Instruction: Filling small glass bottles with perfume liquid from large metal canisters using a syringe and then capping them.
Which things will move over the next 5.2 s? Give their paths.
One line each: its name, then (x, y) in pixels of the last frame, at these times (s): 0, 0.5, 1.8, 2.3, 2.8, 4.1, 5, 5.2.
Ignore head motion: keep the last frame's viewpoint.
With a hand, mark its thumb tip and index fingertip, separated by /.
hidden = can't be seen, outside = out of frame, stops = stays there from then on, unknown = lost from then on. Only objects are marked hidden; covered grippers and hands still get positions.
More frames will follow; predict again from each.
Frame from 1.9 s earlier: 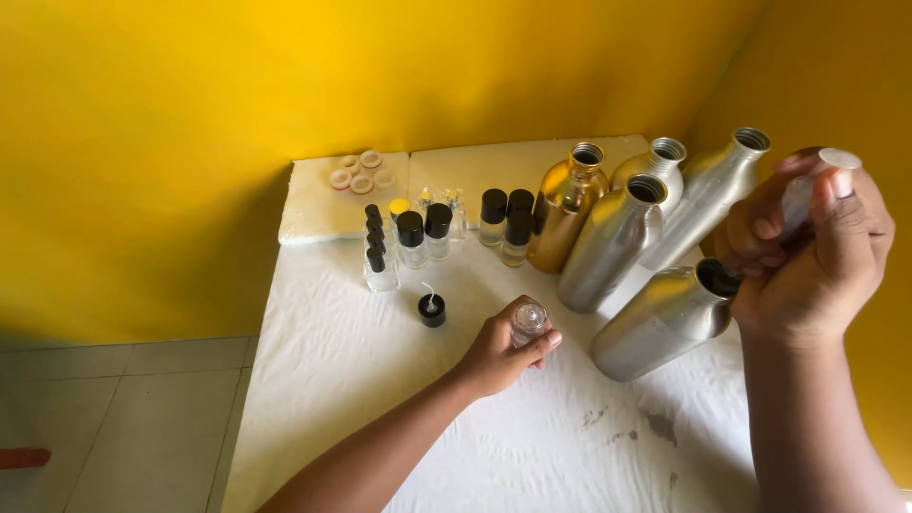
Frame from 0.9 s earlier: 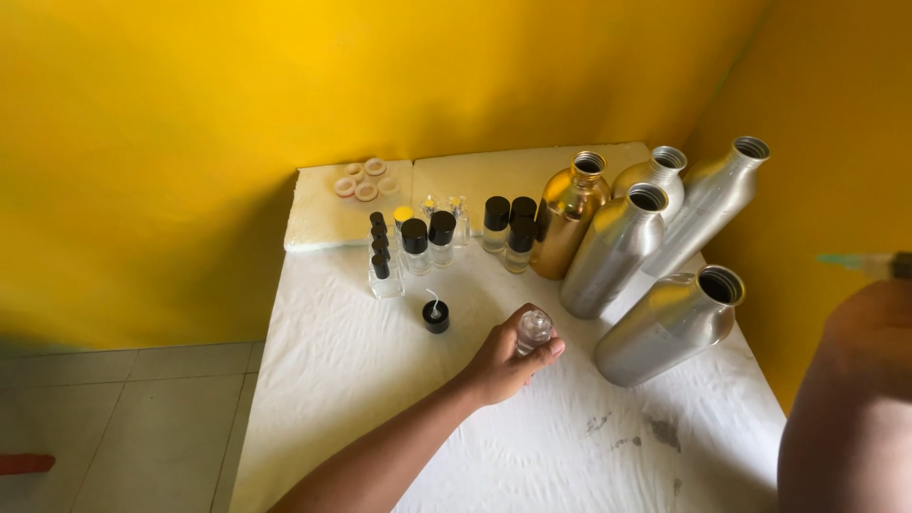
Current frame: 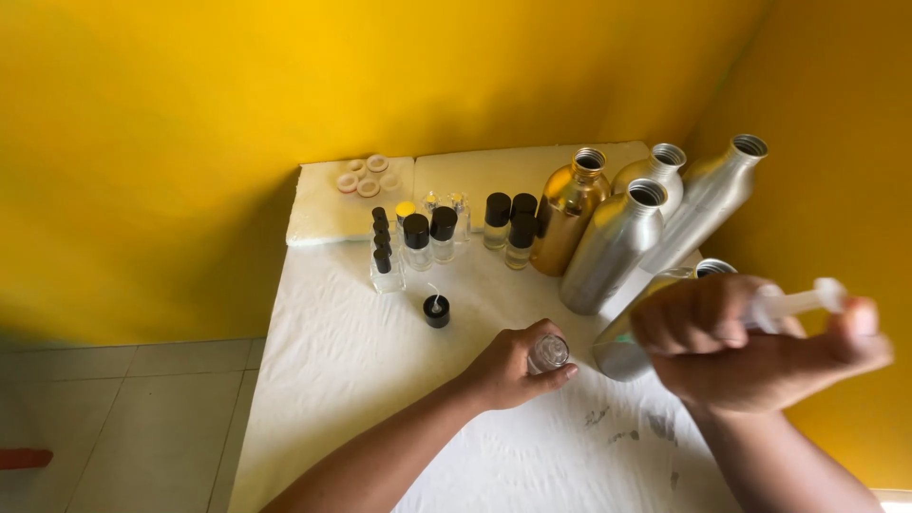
plastic syringe with green needle hub: (720, 316) (655, 319) (744, 303) (768, 234) (752, 230) (827, 246) (686, 428) (578, 450)
small clear glass bottle: (546, 355) (546, 354) (547, 351) (548, 349) (547, 346) (548, 344) (505, 302) (504, 303)
left hand: (572, 373)/(557, 357) (572, 373)/(556, 356) (572, 370)/(558, 357) (573, 368)/(558, 353) (573, 364)/(557, 351) (573, 364)/(559, 348) (532, 307)/(521, 285) (526, 308)/(519, 282)
right hand: (861, 309)/(746, 349) (734, 307)/(669, 340) (851, 308)/(717, 339) (827, 206)/(783, 207) (798, 187)/(751, 184) outside/(885, 171) (635, 469)/(678, 432) (536, 497)/(551, 498)

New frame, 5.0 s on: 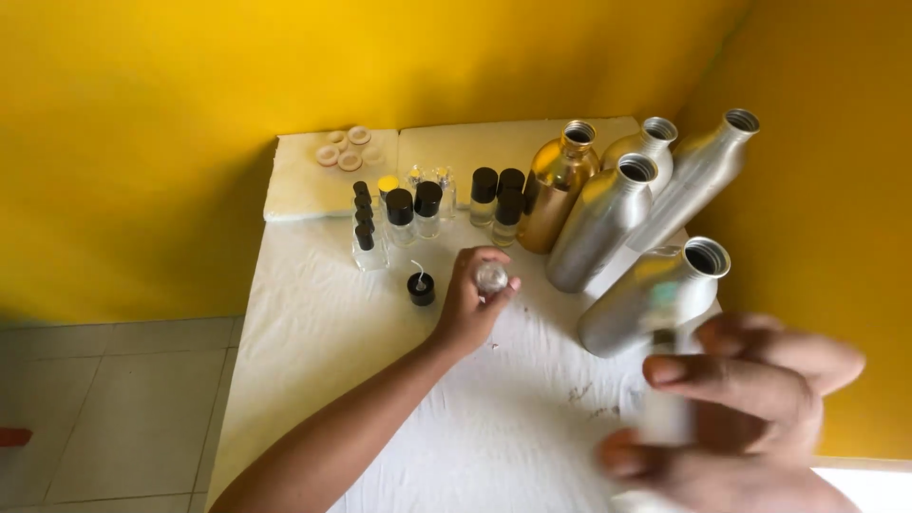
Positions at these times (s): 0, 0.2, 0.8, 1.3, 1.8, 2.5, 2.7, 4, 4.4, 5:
plastic syringe with green needle hub: (664, 399) (558, 422) (515, 387) (527, 390) (539, 390) (538, 389) (538, 389) (756, 385) (773, 321) (803, 204)
small clear glass bottle: (490, 279) (489, 280) (490, 278) (491, 284) (490, 287) (491, 288) (491, 287) (498, 291) (507, 291) (507, 293)
left hand: (517, 284)/(507, 262) (511, 285)/(504, 259) (505, 293)/(504, 265) (503, 296)/(504, 266) (496, 299)/(505, 273) (498, 298)/(505, 275) (498, 299)/(505, 276) (525, 298)/(514, 284) (534, 301)/(521, 289) (533, 303)/(522, 294)
right hand: (614, 439)/(657, 403) (516, 467)/(530, 468) (499, 465)/(513, 437) (521, 437)/(536, 441) (556, 445)/(543, 444) (563, 444)/(542, 442) (561, 443)/(544, 445) (705, 414)/(673, 377) unknown

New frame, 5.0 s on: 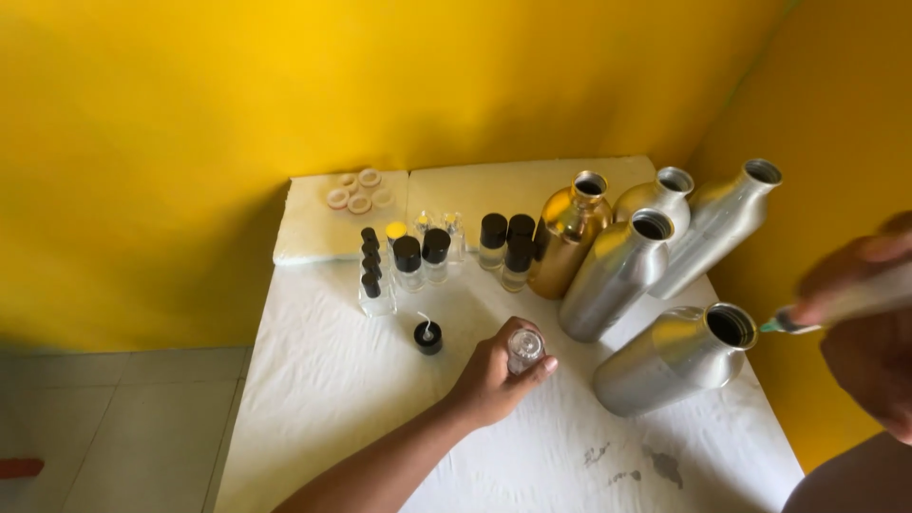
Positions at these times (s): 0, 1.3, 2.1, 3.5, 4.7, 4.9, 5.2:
plastic syringe with green needle hub: (855, 298) (784, 262) (812, 280) (802, 415) (696, 342) (702, 340) (708, 344)
small clear glass bottle: (524, 351) (530, 346) (527, 349) (527, 362) (543, 374) stops
left hand: (553, 363)/(540, 351) (557, 361)/(543, 347) (555, 362)/(541, 348) (557, 374)/(543, 358) (567, 392)/(557, 364) stops
right hand: outside/(870, 245) (836, 228)/(775, 237) (876, 267)/(804, 247) (883, 453)/(849, 419) (801, 339)/(709, 368) (806, 339)/(715, 366) (808, 341)/(719, 369)

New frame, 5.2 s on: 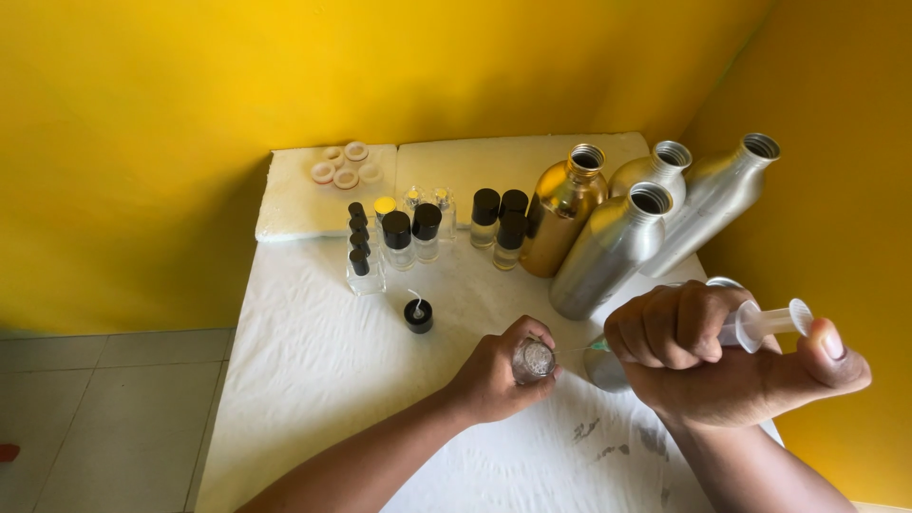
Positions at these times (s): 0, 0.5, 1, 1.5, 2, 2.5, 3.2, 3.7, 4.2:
plastic syringe with green needle hub: (705, 332) (699, 334) (687, 337) (571, 365) (511, 390) stops
small clear glass bottle: (532, 361) (532, 361) (532, 359) (463, 299) (475, 309) (509, 328) (522, 331) stops
black cap with dip tube: (418, 315) (418, 315) (418, 315) (418, 315) (418, 315) (418, 315) (461, 303) (510, 290) (534, 326)
left hand: (556, 378)/(547, 350) (554, 380)/(546, 351) (556, 376)/(539, 356) (497, 294)/(474, 283) (514, 304)/(494, 288) (551, 355)/(540, 296) (417, 317)/(420, 311) (516, 325)/(520, 262) (523, 336)/(551, 297)
right hand: (813, 330)/(715, 357) (802, 335)/(709, 360) (781, 335)/(697, 365) (551, 343)/(547, 255) (495, 355)/(512, 314) (490, 360)/(502, 327) (500, 349)/(504, 325) (503, 350)/(507, 327) (506, 355)/(505, 322)

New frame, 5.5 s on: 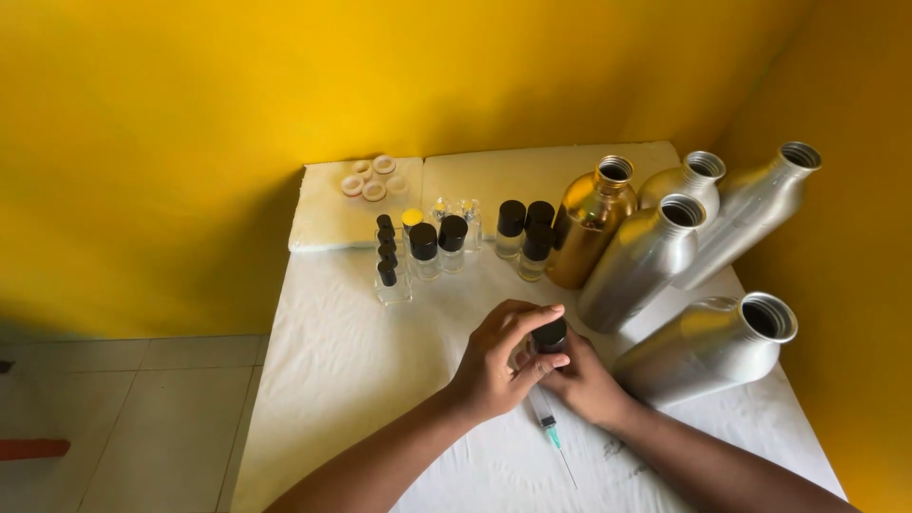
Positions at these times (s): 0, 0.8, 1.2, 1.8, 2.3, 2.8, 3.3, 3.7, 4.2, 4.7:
small clear glass bottle: (547, 356) hidden hidden hidden hidden hidden hidden (547, 355) (544, 348) (533, 330)
black cap with dip tube: (549, 332) (549, 350) (546, 351) (547, 365) (562, 351) (557, 362) (548, 371) (536, 322) (529, 314) (520, 294)
left hand: (563, 359)/(560, 312) (568, 365)/(578, 334) (575, 369)/(579, 335) (574, 383)/(564, 345) (564, 379)/(574, 329) (579, 382)/(572, 333) (581, 384)/(572, 351) (541, 342)/(542, 298) (532, 331)/(543, 303) (523, 316)/(536, 297)
right hand: (532, 373)/(531, 344) (529, 359)/(531, 340) (583, 357)/(583, 341) (589, 389)/(588, 371) (585, 391)/(585, 372) (534, 363)/(533, 341) (531, 368)/(530, 347) (526, 374)/(525, 340) (525, 370)/(528, 348) (524, 361)/(530, 320)

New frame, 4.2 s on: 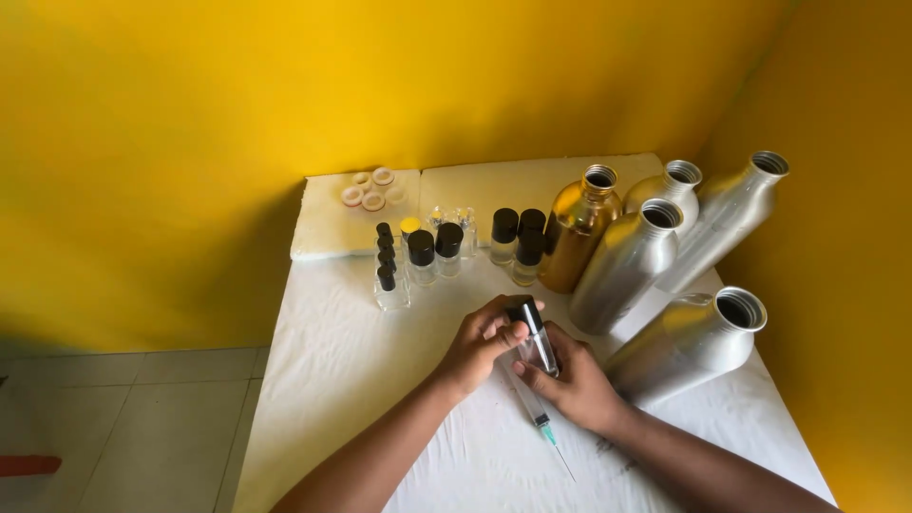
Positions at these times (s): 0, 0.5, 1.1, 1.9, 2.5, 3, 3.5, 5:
small clear glass bottle: (537, 349) (527, 331) (494, 276) (503, 268) stops
black cap with dip tube: (523, 315) (514, 296) (498, 255) (505, 245) stops
small clear glass bottle: (422, 274) (422, 274) (422, 274) (422, 274) (422, 274) (422, 274) (427, 280) (537, 332)
black cap with dip tube: (420, 248) (420, 248) (420, 248) (420, 248) (420, 248) (420, 248) hidden (485, 304)
left hand: (526, 332)/(536, 306) (517, 318)/(530, 301) (500, 300)/(479, 261) (493, 313)/(485, 273) (469, 278)/(456, 247) (444, 265)/(423, 227) (448, 264)/(431, 239) (507, 315)/(504, 301)
right hand: (519, 372)/(522, 351) (518, 362)/(524, 324) (522, 363)/(523, 319) (528, 353)/(529, 300) (528, 352)/(518, 340) (522, 362)/(515, 346) (520, 360)/(514, 349) (538, 360)/(536, 320)

